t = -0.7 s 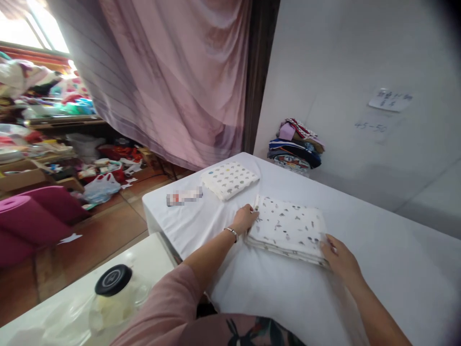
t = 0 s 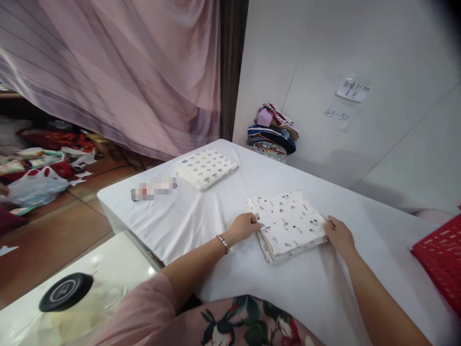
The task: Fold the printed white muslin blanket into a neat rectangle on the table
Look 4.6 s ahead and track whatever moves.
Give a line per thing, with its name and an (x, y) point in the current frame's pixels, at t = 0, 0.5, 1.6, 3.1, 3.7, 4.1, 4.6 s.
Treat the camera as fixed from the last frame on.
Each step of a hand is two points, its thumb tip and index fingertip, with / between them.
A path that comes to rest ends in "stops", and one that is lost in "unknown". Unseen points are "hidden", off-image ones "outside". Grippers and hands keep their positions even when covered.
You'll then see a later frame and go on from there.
printed white muslin blanket: (288, 223) (290, 222) (289, 220) (288, 216) (284, 214) (283, 215) (285, 218)
left hand: (260, 225)/(255, 227) (244, 200)/(249, 193) (243, 199)/(249, 197) (273, 227)/(279, 227) (282, 251)/(280, 250) (280, 258)/(277, 252) (274, 257)/(279, 254)
right hand: (325, 222)/(327, 216) (275, 252)/(271, 242) (273, 260)/(267, 245) (298, 246)/(292, 238) (333, 224)/(332, 227) (329, 228)/(328, 228) (322, 224)/(326, 226)

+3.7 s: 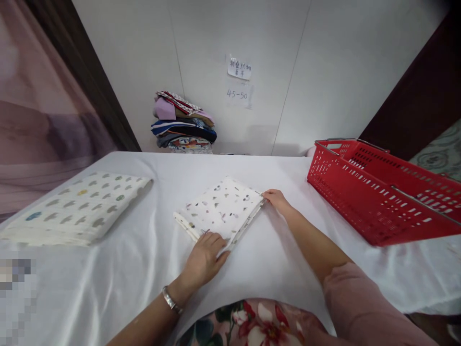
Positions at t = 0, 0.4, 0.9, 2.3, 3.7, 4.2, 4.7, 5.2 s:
printed white muslin blanket: (220, 210) (221, 211) (223, 214) (237, 205) (226, 204) (220, 205) stops
left hand: (227, 250)/(226, 250) (228, 257)/(225, 253) (223, 260)/(226, 254) (192, 213)/(199, 207) (204, 214)/(203, 205) (239, 216)/(237, 213) (245, 210)/(242, 210) (243, 211)/(243, 210)
right hand: (262, 194)/(262, 197) (261, 199)/(261, 199) (255, 198)/(259, 199) (235, 247)/(223, 239) (232, 251)/(218, 243) (256, 209)/(253, 206) (250, 201)/(252, 205) (253, 198)/(254, 205)

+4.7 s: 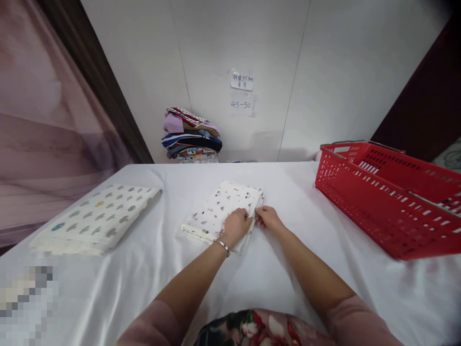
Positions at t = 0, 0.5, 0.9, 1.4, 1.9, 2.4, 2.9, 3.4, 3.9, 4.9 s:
left hand: (250, 218)/(247, 219) (248, 219)/(248, 219) (247, 218)/(246, 218) (245, 215)/(244, 218) (244, 213)/(243, 216) (250, 220)/(247, 215) (249, 222)/(248, 218) (256, 238)/(253, 220) (260, 250)/(255, 225) (236, 234)/(237, 221)
right hand: (255, 209)/(257, 213) (258, 206)/(259, 213) (257, 208)/(258, 212) (256, 208)/(259, 213) (254, 210)/(254, 213) (255, 211)/(258, 215) (257, 205)/(257, 209) (259, 203)/(256, 203) (256, 192)/(258, 184) (230, 208)/(232, 198)

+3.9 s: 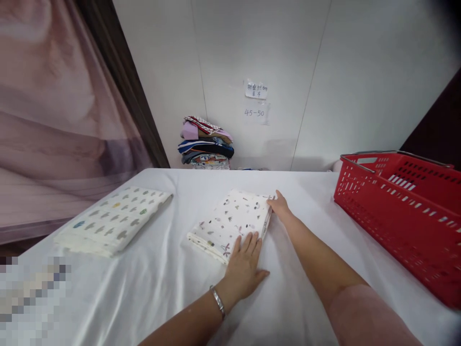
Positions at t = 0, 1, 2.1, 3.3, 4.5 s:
printed white muslin blanket: (233, 224) (232, 228) (243, 233) (271, 258) (248, 260)
left hand: (270, 271)/(264, 240) (243, 249)/(245, 234) (222, 277)/(236, 254) (213, 295)/(230, 269) (201, 206)/(199, 193)
right hand: (267, 202)/(269, 194) (239, 219)/(241, 207) (273, 218)/(275, 216) (333, 255)/(316, 240) (301, 210)/(295, 205)

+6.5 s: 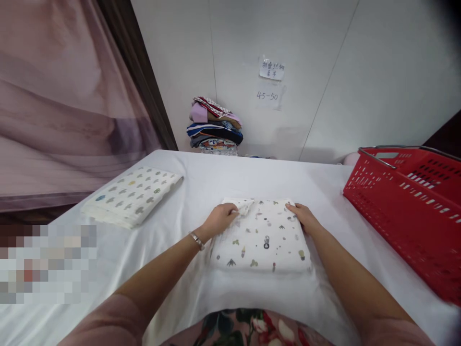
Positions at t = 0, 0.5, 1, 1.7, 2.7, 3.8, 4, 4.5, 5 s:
left hand: (236, 213)/(237, 216) (229, 204)/(229, 201) (229, 205)/(229, 204) (229, 205)/(229, 203) (228, 194)/(229, 195) (231, 196)/(232, 199) (232, 196)/(234, 193) (249, 210)/(247, 198) (250, 210)/(247, 198)
right hand: (286, 205)/(286, 208) (286, 206)/(287, 208) (286, 206)/(286, 208) (286, 205)/(286, 207) (286, 205)/(286, 207) (283, 197)/(285, 198) (282, 198)/(289, 192) (259, 214)/(260, 200) (267, 206)/(269, 196)

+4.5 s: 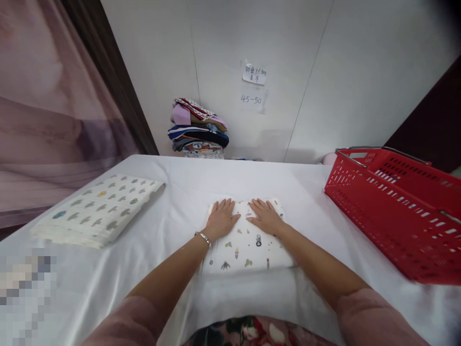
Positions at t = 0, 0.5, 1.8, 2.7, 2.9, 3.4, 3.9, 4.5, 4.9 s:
left hand: (238, 214)/(235, 203) (239, 214)/(236, 203) (226, 208)/(222, 215) (223, 222)/(221, 230) (224, 223)/(221, 230) (225, 223)/(221, 229) (225, 224)/(221, 230) (225, 224)/(222, 216) (224, 225)/(228, 216)
right hand: (248, 218)/(248, 204) (256, 209)/(258, 199) (282, 208)/(280, 195) (244, 201)/(238, 199) (242, 203)/(238, 202) (239, 199)/(237, 202) (243, 202)/(240, 202) (240, 200)/(236, 198) (238, 208)/(238, 194)

